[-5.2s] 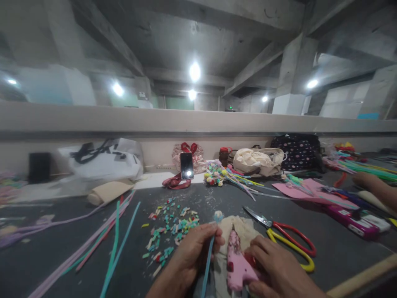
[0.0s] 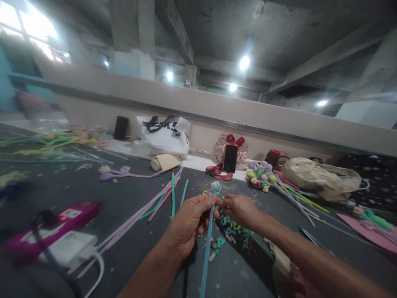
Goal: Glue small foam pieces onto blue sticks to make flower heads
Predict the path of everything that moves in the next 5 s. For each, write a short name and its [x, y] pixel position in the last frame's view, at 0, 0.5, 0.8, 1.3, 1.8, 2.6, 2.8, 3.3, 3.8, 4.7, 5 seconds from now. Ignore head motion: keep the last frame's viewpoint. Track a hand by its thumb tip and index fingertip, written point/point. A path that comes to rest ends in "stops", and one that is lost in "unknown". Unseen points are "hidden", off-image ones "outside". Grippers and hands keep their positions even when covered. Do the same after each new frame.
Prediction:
blue stick with flower head: [209, 236] [212, 233] [227, 240] [253, 250] [263, 249] [263, 248] [268, 252] [264, 252] [264, 254] [259, 248] [265, 254]
small blue foam piece: hidden [224, 195] [236, 208] [255, 216] [265, 220] [269, 227] [268, 227] [269, 230] [271, 233] [285, 233] [279, 236]
left hand: [217, 199]/[221, 205] [219, 200]/[223, 207] [229, 209]/[232, 216] [255, 219]/[254, 234] [267, 220]/[262, 234] [266, 221]/[262, 237] [270, 224]/[266, 240] [267, 225]/[265, 241] [272, 234]/[268, 246] [263, 223]/[264, 237] [270, 230]/[267, 244]
right hand: [226, 209]/[222, 211] [228, 200]/[226, 202] [242, 215]/[240, 213] [260, 226]/[261, 223] [271, 228]/[267, 225] [274, 227]/[272, 234] [271, 226]/[272, 235] [273, 232]/[271, 237] [277, 233]/[275, 240] [287, 230]/[282, 233] [289, 244]/[280, 244]

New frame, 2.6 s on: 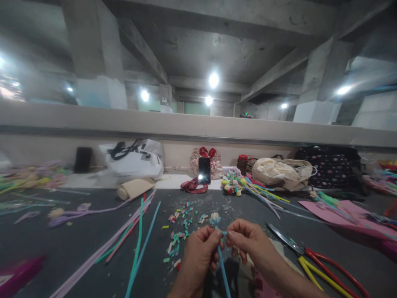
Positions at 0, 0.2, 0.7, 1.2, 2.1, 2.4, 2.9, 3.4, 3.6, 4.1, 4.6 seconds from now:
blue stick with flower head: [221, 256] [223, 259] [219, 260] [218, 263] [215, 257] [221, 262] [225, 266] [226, 270] [225, 270] [221, 278] [219, 281]
small blue foam piece: [225, 233] [224, 234] [223, 237] [223, 240] [233, 236] [229, 241] [232, 244] [232, 246] [233, 250] [249, 240] [241, 248]
left hand: [223, 229]/[221, 245] [224, 230]/[224, 248] [222, 232]/[222, 249] [226, 240]/[223, 253] [218, 232]/[221, 246] [224, 237]/[225, 251] [228, 240]/[229, 259] [231, 245]/[231, 266] [231, 247]/[230, 268] [234, 251]/[235, 265] [236, 256]/[238, 271]
right hand: [227, 232]/[229, 240] [225, 233]/[229, 240] [225, 238]/[225, 243] [227, 238]/[227, 246] [233, 233]/[232, 237] [236, 246]/[230, 248] [232, 248]/[234, 252] [233, 250]/[235, 255] [237, 255]/[237, 264] [254, 236]/[255, 246] [246, 245]/[249, 254]

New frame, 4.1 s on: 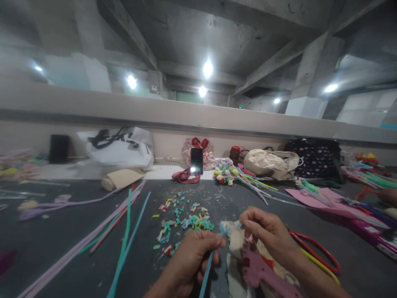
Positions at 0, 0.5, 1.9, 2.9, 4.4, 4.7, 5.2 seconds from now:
blue stick with flower head: [210, 261] [209, 263] [209, 268] [213, 252] [205, 242] [196, 244] [149, 247]
small blue foam piece: [239, 224] [230, 232] [228, 237] hidden hidden hidden hidden
left hand: [224, 235]/[225, 248] [226, 239]/[227, 253] [226, 245]/[228, 259] [227, 233]/[224, 247] [210, 224]/[211, 239] [202, 225]/[200, 236] [161, 215]/[155, 233]
right hand: [244, 221]/[244, 230] [236, 229]/[238, 237] [232, 232]/[232, 238] [249, 230]/[240, 226] [209, 269]/[199, 249] [235, 208]/[232, 214] [256, 196]/[260, 207]

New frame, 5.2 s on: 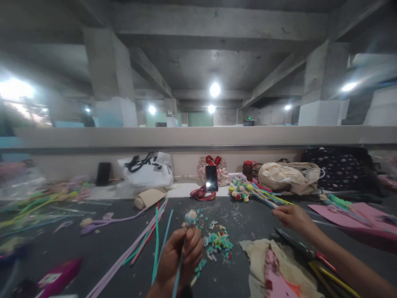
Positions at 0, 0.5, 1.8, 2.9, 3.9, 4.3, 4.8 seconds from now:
blue stick with flower head: [182, 256] [178, 260] [183, 270] [188, 268] [188, 270] [190, 268] [193, 265]
small blue foam piece: hidden hidden hidden [214, 227] [213, 237] [217, 235] [214, 237]
left hand: [189, 229]/[185, 245] [187, 219]/[189, 223] [200, 223]/[200, 232] [203, 224]/[201, 238] [204, 224]/[202, 239] [205, 225]/[205, 235] [204, 227]/[208, 231]
right hand: [273, 212]/[279, 224] [271, 218]/[263, 212] [213, 238]/[211, 241] [219, 234]/[216, 231] [218, 249]/[215, 249] [223, 245]/[218, 240] [222, 248]/[215, 243]

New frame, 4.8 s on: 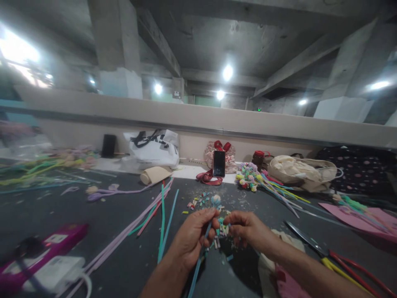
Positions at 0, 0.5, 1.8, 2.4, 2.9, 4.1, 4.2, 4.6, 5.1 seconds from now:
blue stick with flower head: [203, 247] [204, 248] [208, 247] [206, 247] [209, 243] [212, 240] [211, 240] [211, 249] [258, 269]
small blue foam piece: [223, 221] [222, 217] [224, 215] [223, 213] [220, 208] [222, 212] [222, 212] hidden hidden
left hand: [216, 211]/[219, 215] [217, 211]/[220, 216] [220, 214]/[221, 218] [220, 213]/[220, 218] [219, 211]/[220, 215] [220, 210]/[220, 222] [221, 210]/[220, 222] [222, 214]/[222, 224] [267, 232]/[267, 239]
right hand: [231, 233]/[224, 227] [229, 232]/[223, 221] [229, 215]/[230, 220] [225, 214]/[227, 218] [220, 207]/[222, 212] [223, 210]/[225, 220] [223, 211]/[225, 220] [267, 219]/[261, 226] outside/[305, 288]

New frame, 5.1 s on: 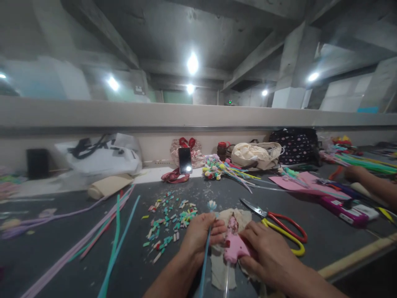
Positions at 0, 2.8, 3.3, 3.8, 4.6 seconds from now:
blue stick with flower head: [207, 248] [209, 228] [208, 228] [209, 229] [216, 238]
pink hot glue gun: [236, 245] hidden hidden [229, 241] [237, 248]
left hand: [217, 215]/[216, 220] [212, 208]/[216, 219] [211, 208]/[215, 218] [215, 209]/[218, 219] [227, 217]/[229, 236]

